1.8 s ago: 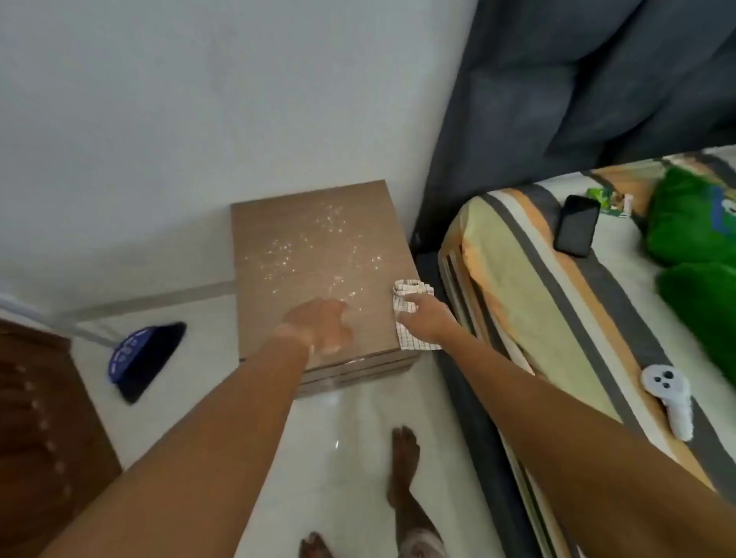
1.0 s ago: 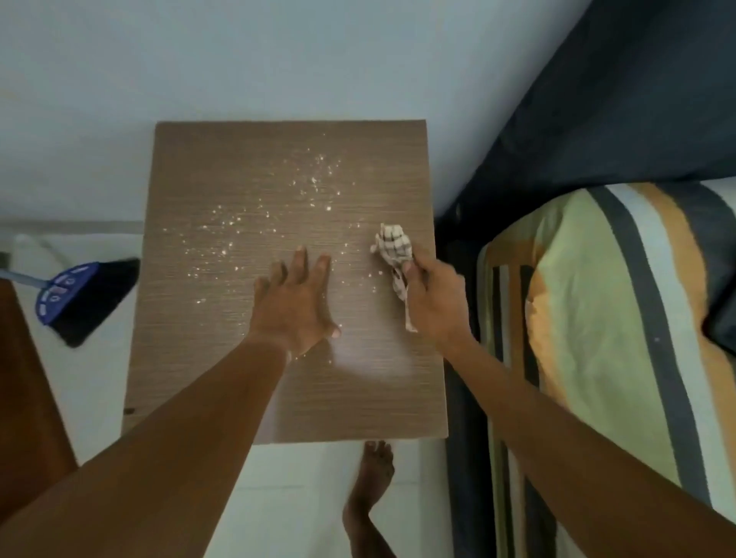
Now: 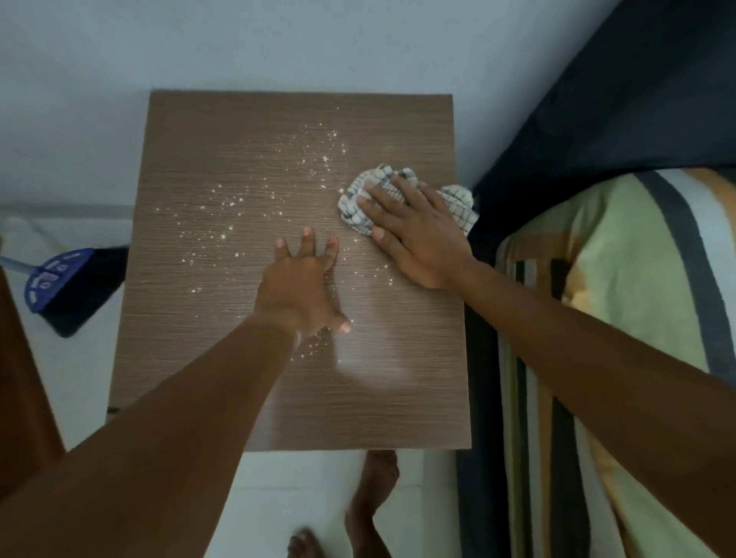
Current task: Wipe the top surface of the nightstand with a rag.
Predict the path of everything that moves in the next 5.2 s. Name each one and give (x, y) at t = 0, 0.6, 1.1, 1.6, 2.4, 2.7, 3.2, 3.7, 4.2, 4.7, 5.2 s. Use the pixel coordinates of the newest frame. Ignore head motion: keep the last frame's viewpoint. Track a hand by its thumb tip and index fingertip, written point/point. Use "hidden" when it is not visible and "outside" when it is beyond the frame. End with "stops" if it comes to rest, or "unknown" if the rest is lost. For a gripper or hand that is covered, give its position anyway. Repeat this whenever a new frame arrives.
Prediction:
white checkered rag: (400, 200) (389, 425) (373, 446) (390, 140) (337, 128) (334, 194) (314, 397) (280, 469) (299, 218) (246, 112) (262, 193)
left hand: (348, 327)/(333, 231) (320, 413)/(314, 334) (318, 413)/(311, 336) (283, 291)/(282, 233) (282, 286)/(284, 215) (285, 293)/(283, 222) (241, 396)/(246, 340) (241, 401)/(247, 347) (225, 303)/(223, 256) (225, 293)/(223, 229) (225, 298)/(221, 231)
right hand: (378, 227)/(366, 199) (373, 454)/(344, 422) (390, 440)/(365, 406) (394, 130)/(384, 94) (318, 139)/(311, 115) (318, 219)/(306, 190) (297, 429)/(283, 388) (311, 489)/(271, 472) (306, 208)/(291, 172) (242, 120)/(234, 96) (257, 214)/(243, 188)

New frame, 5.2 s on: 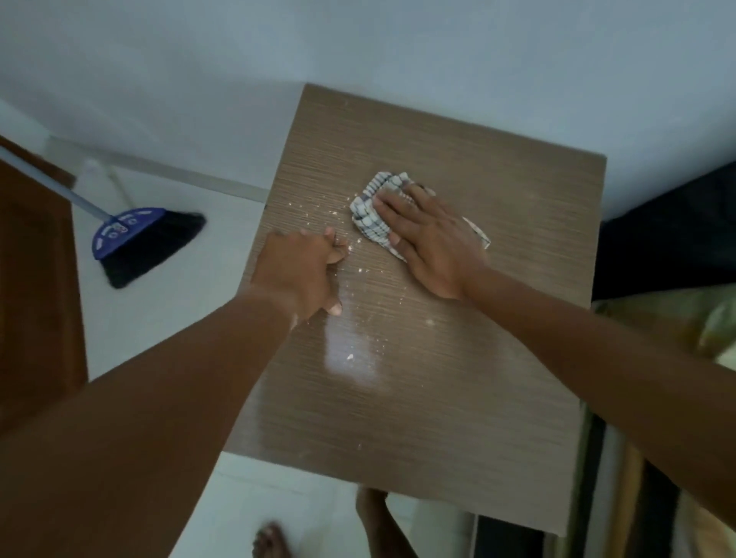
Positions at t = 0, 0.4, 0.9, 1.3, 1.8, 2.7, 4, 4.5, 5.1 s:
white checkered rag: (400, 212) (344, 430) (291, 501) (331, 378) (368, 120) (333, 274) (287, 361) (343, 99) (285, 167)
left hand: (345, 312)/(349, 240) (302, 371)/(305, 320) (284, 395)/(286, 347) (281, 370)/(277, 350) (286, 279)/(276, 231) (282, 290)/(270, 235) (235, 346)/(225, 316) (254, 261)/(252, 259) (251, 261)/(253, 258)
right hand: (392, 233)/(380, 201) (331, 463)/(320, 413) (317, 511)/(280, 496) (341, 367)/(332, 327) (370, 106)/(363, 80) (332, 296)/(321, 261) (290, 347)/(275, 342) (339, 99)/(336, 76) (262, 183)/(260, 156)

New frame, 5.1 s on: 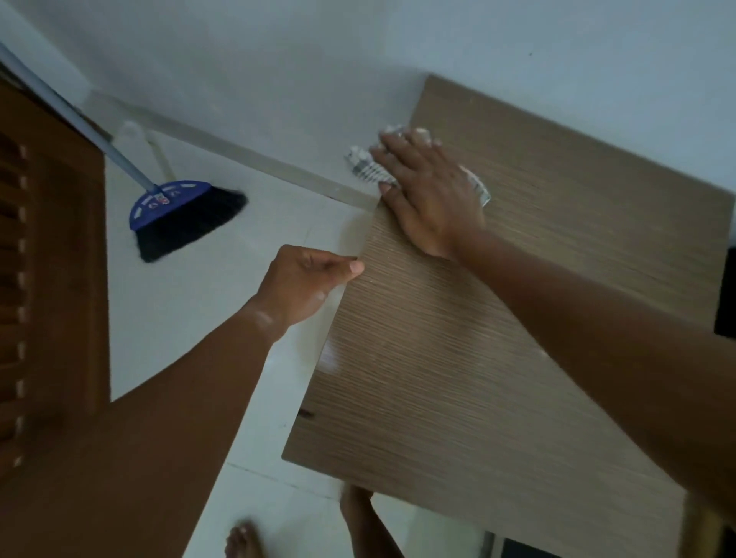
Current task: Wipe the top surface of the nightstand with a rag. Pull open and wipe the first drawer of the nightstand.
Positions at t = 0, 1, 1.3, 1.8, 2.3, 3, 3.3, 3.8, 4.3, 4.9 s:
white checkered rag: (408, 167) (382, 512) (447, 549) (425, 373) (665, 499) (348, 482) (391, 490) (425, 481) (558, 551) outside
wood-grain drawer: outside outside outside outside outside outside outside (440, 524) (424, 552) (417, 551)
left hand: (364, 267)/(363, 264) (289, 475)/(290, 436) (290, 467)/(287, 438) (328, 481)/(307, 428) (338, 481)/(308, 423) (252, 475)/(290, 473) (301, 486)/(287, 445) (358, 478)/(370, 458) (431, 538)/(430, 511) (424, 539)/(425, 520)
right hand: (384, 182)/(377, 151) (365, 541)/(349, 491) outside (387, 385)/(398, 334) (628, 470)/(668, 445) (333, 500)/(315, 468) (365, 488)/(355, 466) (401, 471)/(398, 473) (543, 550)/(544, 528) outside

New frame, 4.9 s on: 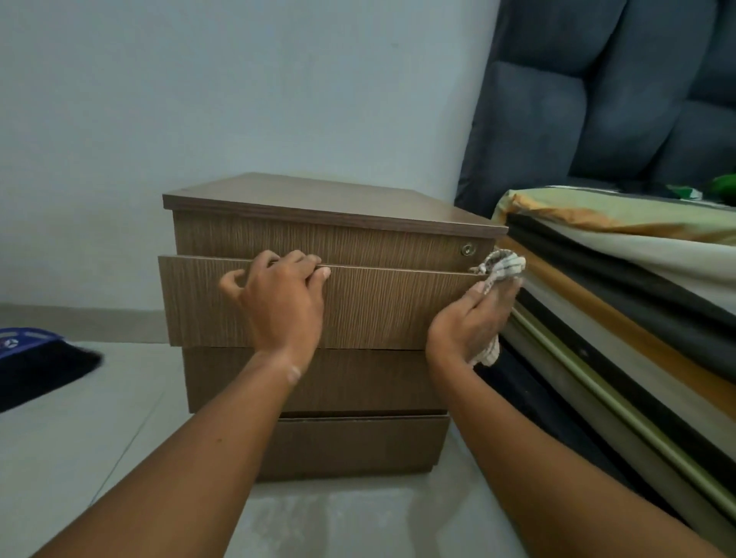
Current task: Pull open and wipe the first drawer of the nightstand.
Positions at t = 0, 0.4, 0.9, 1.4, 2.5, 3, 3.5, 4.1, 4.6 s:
white checkered rag: (497, 288) (375, 293) (491, 317) (402, 285) (252, 326) (354, 263) (382, 263) (501, 304) (397, 260)
left hand: (322, 263)/(318, 259) (320, 258)/(319, 262) (322, 259)/(319, 259) (300, 238)/(296, 293) (180, 248)/(177, 266) (239, 263)/(241, 250) (290, 273)/(282, 252) (362, 299)/(349, 257) (327, 299)/(338, 256)
right hand: (483, 285)/(510, 272) (334, 307)/(347, 265) (469, 310)/(506, 301) (367, 287)/(374, 257) (261, 372)/(213, 344) (336, 306)/(328, 267) (354, 268)/(353, 250) (510, 306)/(507, 298) (359, 269)/(366, 230)

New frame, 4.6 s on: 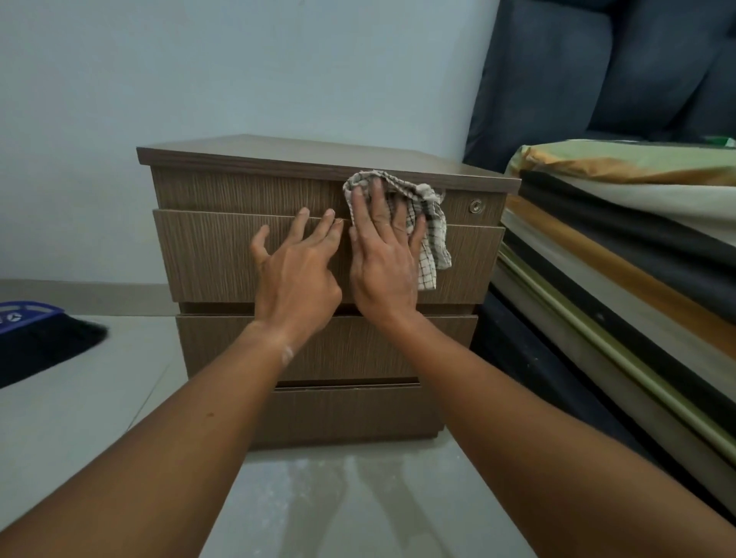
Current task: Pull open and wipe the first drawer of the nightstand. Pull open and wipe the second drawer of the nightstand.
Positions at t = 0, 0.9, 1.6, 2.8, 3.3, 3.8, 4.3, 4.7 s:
white checkered rag: (400, 219) (444, 294) (458, 337) (469, 363) (437, 343) (366, 348) (240, 344) (225, 382)
wood-grain drawer: (330, 349) (328, 349) (325, 369) (320, 368) (324, 366) (327, 370) (338, 364) (333, 365)
left hand: (325, 263)/(336, 216) (341, 345)/(345, 310) (343, 322)/(338, 323) (345, 320)/(338, 328) (345, 320)/(336, 323) (277, 320)/(281, 333) (174, 300)/(164, 320) (188, 320)/(184, 334)
right hand: (359, 230)/(365, 186) (429, 319)/(425, 296) (431, 337)/(429, 326) (432, 358)/(466, 349) (396, 350)/(414, 316) (330, 367)/(339, 322) (209, 382)/(190, 335) (238, 428)/(202, 401)

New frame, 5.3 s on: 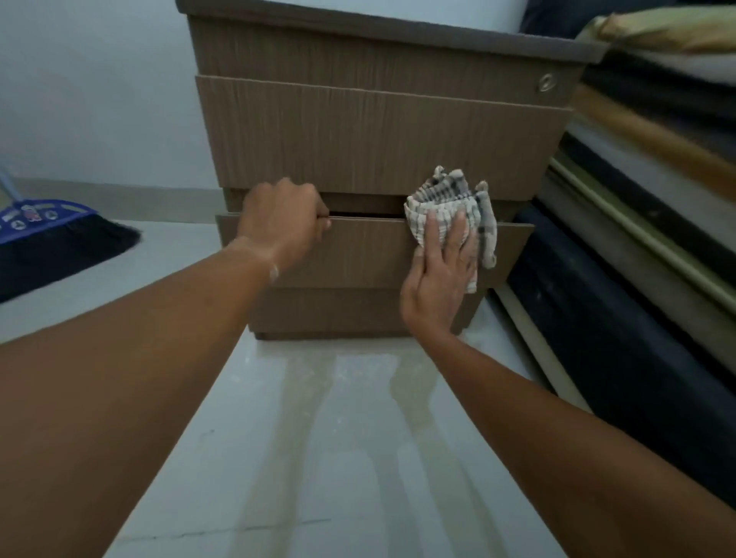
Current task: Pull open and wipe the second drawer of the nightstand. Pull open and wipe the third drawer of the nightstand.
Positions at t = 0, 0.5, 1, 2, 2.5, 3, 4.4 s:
white checkered rag: (452, 223) (511, 236) (489, 241) (392, 297) (393, 294) (482, 294) (365, 334)
wood-grain drawer: (374, 253) (362, 249) (358, 245) (363, 241) stops
wood-grain drawer: (362, 313) (362, 313) (362, 313) (357, 298) (368, 298) (354, 310) (347, 324)
left hand: (330, 213)/(326, 214) (359, 229)/(353, 212) (347, 249)/(352, 203) (340, 292)/(345, 291) (334, 287)/(342, 297) (345, 292)/(340, 293) (336, 296)/(344, 292)
right hand: (422, 248)/(434, 212) (486, 223)/(507, 209) (458, 239)/(481, 225) (376, 309)/(395, 289) (367, 296)/(373, 281) (471, 287)/(494, 284) (353, 334)/(376, 332)

